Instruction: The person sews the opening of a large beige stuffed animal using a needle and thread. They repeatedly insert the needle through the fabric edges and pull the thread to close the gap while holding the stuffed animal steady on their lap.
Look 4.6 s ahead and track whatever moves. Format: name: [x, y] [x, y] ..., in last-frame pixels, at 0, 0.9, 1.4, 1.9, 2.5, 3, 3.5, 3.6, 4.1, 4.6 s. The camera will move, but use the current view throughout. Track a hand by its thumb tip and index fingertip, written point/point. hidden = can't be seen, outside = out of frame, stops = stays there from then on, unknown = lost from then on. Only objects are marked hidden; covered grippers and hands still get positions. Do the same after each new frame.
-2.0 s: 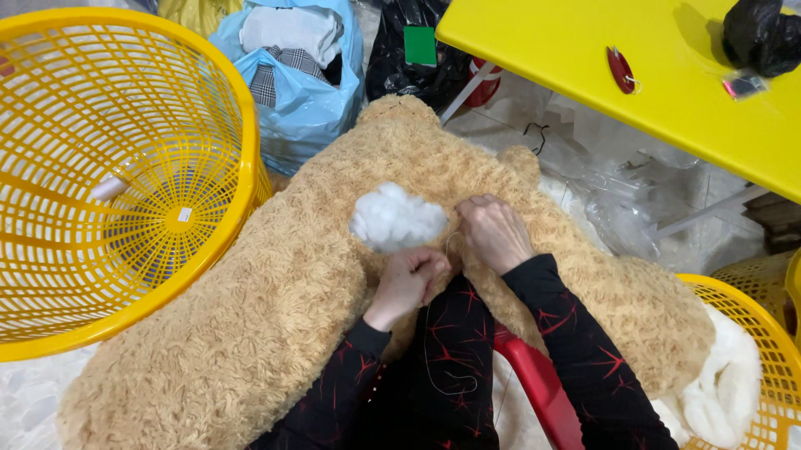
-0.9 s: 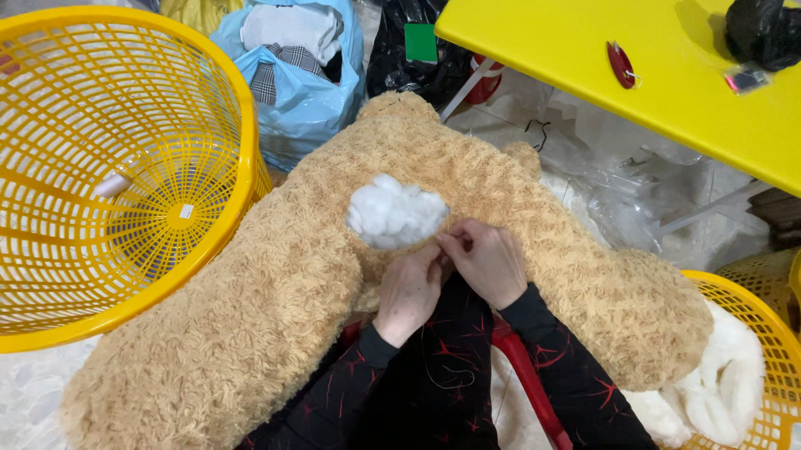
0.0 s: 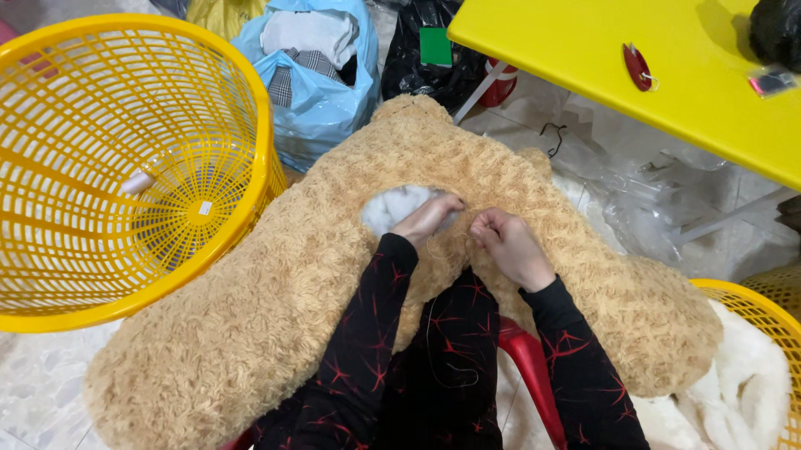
needle with white thread: [433, 306] [447, 349] [612, 285] [598, 254] [492, 293] [481, 293] [485, 300] [486, 307] [484, 296] [488, 291]
left hand: [458, 199]/[460, 212] [397, 238]/[410, 236] [379, 273]/[383, 271] [392, 295]/[398, 277] [394, 286]/[401, 270] [408, 278]/[414, 274] [403, 271]/[412, 271] [402, 272]/[412, 273] [434, 266]/[432, 274] [456, 225]/[453, 219]
right hand: [475, 228]/[477, 234] [504, 410]/[509, 418] unknown

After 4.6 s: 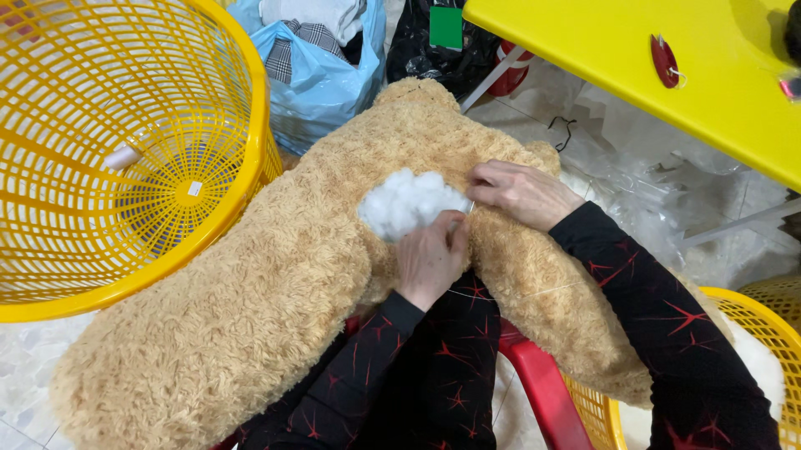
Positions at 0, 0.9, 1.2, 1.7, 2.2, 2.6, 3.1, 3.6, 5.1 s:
needle with white thread: [494, 299] [496, 294] [497, 295] [497, 295] [498, 295] [496, 295] [497, 296] [499, 295] [459, 294]
left hand: [464, 227]/[461, 220] [457, 219]/[458, 219] [459, 220]/[460, 217] [458, 220]/[461, 219] [457, 220]/[459, 216] [457, 220]/[464, 212] [463, 221]/[466, 215] [460, 222]/[467, 216] [459, 185]/[467, 171]
right hand: [487, 203]/[472, 193] [481, 200]/[469, 194] [481, 202]/[467, 197] [478, 204]/[464, 196] [480, 202]/[468, 198] [476, 203]/[473, 201] [470, 212]/[466, 205] [471, 208]/[464, 190] [485, 362]/[472, 332]

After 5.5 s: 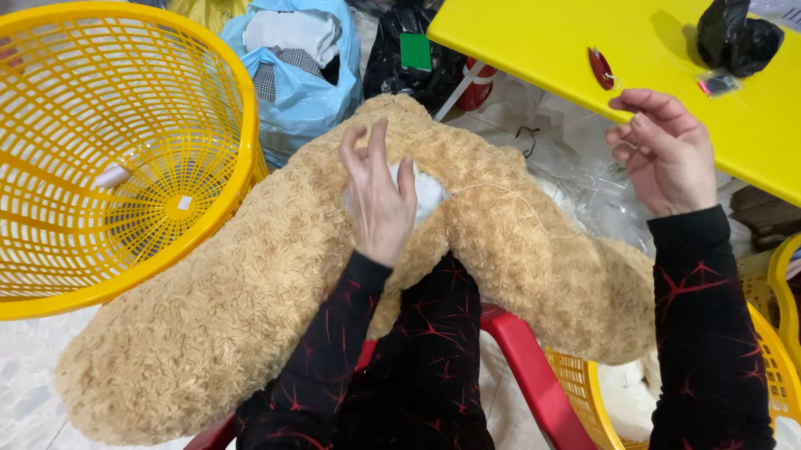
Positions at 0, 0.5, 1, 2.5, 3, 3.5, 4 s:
needle with white thread: [532, 212] [507, 191] [477, 198] [454, 391] [453, 364] [462, 303] [439, 286]
left hand: [405, 164]/[382, 131] [445, 216]/[439, 223] [429, 278]/[426, 285] [415, 399]/[419, 395] [423, 418]/[432, 370] [429, 239]/[450, 233] [412, 176]/[420, 164]
right hand: [641, 123]/[634, 104] [570, 198]/[583, 177] [512, 243]/[495, 213] [586, 349]/[579, 365] [611, 329]/[600, 329] [595, 232]/[587, 230] [470, 183]/[469, 178]

